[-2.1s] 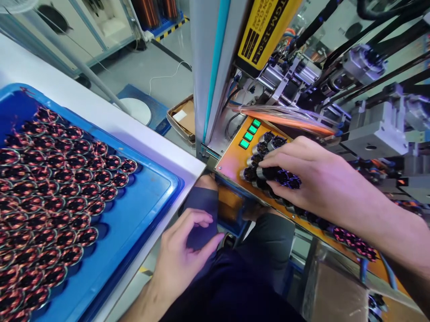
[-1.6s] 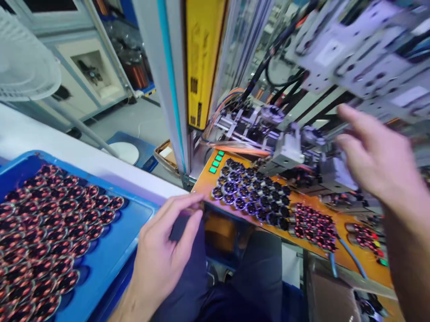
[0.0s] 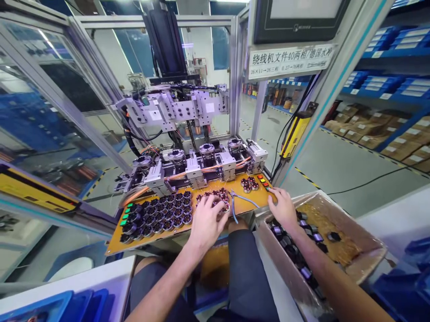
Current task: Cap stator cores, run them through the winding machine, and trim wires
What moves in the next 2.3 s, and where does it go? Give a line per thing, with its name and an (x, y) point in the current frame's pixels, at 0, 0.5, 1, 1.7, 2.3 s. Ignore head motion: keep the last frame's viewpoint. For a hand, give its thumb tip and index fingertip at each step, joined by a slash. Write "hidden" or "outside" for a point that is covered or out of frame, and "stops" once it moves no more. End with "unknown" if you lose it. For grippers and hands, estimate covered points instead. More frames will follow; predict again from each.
blue-handled wire cutters: (237, 201) (237, 201) (253, 273) (219, 286) (211, 312)
copper-wound stator: (222, 207) (191, 321) outside outside outside
left hand: (226, 209)/(226, 209) outside outside outside (190, 308)/(195, 315)
right hand: (271, 195)/(266, 189) (232, 217)/(233, 196) (243, 275)/(239, 270) (208, 293)/(211, 300) outside/(202, 306)

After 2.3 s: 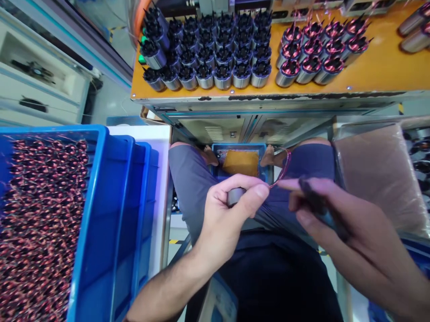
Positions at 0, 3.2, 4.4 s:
blue-handled wire cutters: (317, 202) (339, 197) (419, 167)
copper-wound stator: (355, 49) (400, 47) (261, 196)
left hand: (270, 186)/(269, 193) outside (310, 188)/(305, 194)
right hand: (290, 206)/(276, 187) (322, 188)/(299, 180) (312, 176)/(328, 193)

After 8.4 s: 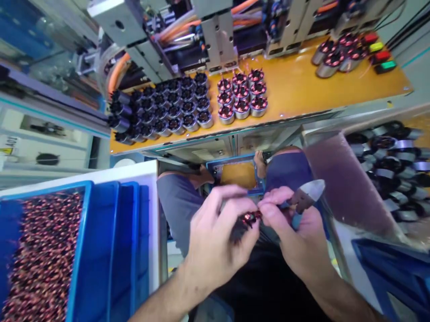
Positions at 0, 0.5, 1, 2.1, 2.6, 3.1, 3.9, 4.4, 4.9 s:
blue-handled wire cutters: (299, 202) (274, 213) (264, 237) hidden hidden (238, 235) (264, 221) (302, 194) (276, 193)
copper-wound stator: (248, 219) (208, 243) (196, 231) (30, 270) (74, 228) hidden hidden hidden hidden
copper-wound stator: (259, 106) (259, 106) (259, 106) (259, 106) (259, 106) (259, 106) (262, 102) (260, 209) (219, 230)
left hand: (255, 220)/(256, 212) (219, 233)/(237, 227) (224, 218)/(228, 222) (25, 267)/(47, 248) (82, 223)/(80, 226) (62, 204)/(60, 197) (265, 107)/(260, 106) (263, 210)/(265, 199) (224, 208)/(239, 215)
right hand: (258, 201)/(261, 210) (231, 217)/(234, 229) (242, 236)/(235, 230) unknown

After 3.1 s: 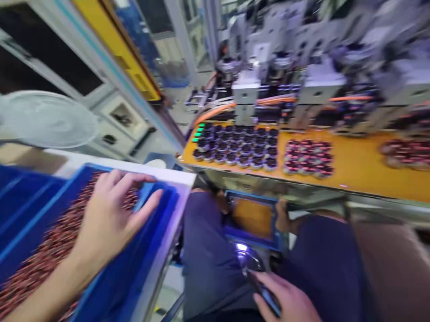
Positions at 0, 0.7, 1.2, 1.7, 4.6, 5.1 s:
blue-handled wire cutters: (263, 292) (301, 290) (391, 281) (371, 268) hidden (271, 289)
copper-wound stator: (324, 171) (335, 167) (332, 275) (288, 278) (133, 191) hidden
left hand: (163, 190)/(159, 184) (339, 172)/(334, 170) (333, 278)/(347, 268) (300, 257)/(310, 271) (136, 186)/(127, 187) (333, 172)/(329, 167)
right hand: (263, 298)/(248, 276) (300, 294)/(289, 272) (334, 260)/(336, 261) (318, 252)/(326, 267) unknown

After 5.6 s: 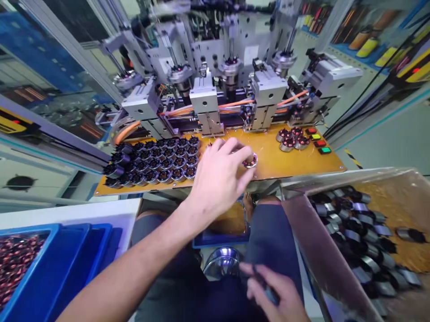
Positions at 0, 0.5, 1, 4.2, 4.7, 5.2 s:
blue-handled wire cutters: (263, 284) (261, 273) (230, 283) hidden hidden (279, 284)
copper-wound stator: (249, 161) (215, 292) (179, 315) hidden hidden hidden
copper-wound stator: (235, 150) (235, 150) (235, 150) (235, 150) (246, 153) (263, 157)
left hand: (250, 169)/(249, 167) (224, 292)/(223, 283) (192, 298)/(205, 307) (15, 258)/outside (238, 156)/(235, 155) (262, 166)/(261, 166)
right hand: (255, 271)/(245, 261) (227, 268)/(226, 277) (199, 283)/(205, 296) unknown

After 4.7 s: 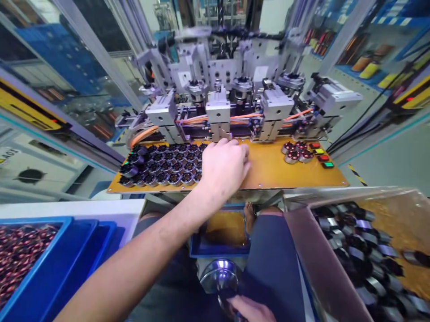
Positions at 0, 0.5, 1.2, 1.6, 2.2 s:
blue-handled wire cutters: hidden (282, 296) (262, 277) (242, 283) (238, 307)
copper-wound stator: (252, 165) (268, 167) (213, 305) (188, 300) (180, 296)
left hand: (246, 164)/(243, 164) (269, 176)/(268, 175) outside/(217, 306) (212, 292)/(217, 307) (214, 287)/(211, 297)

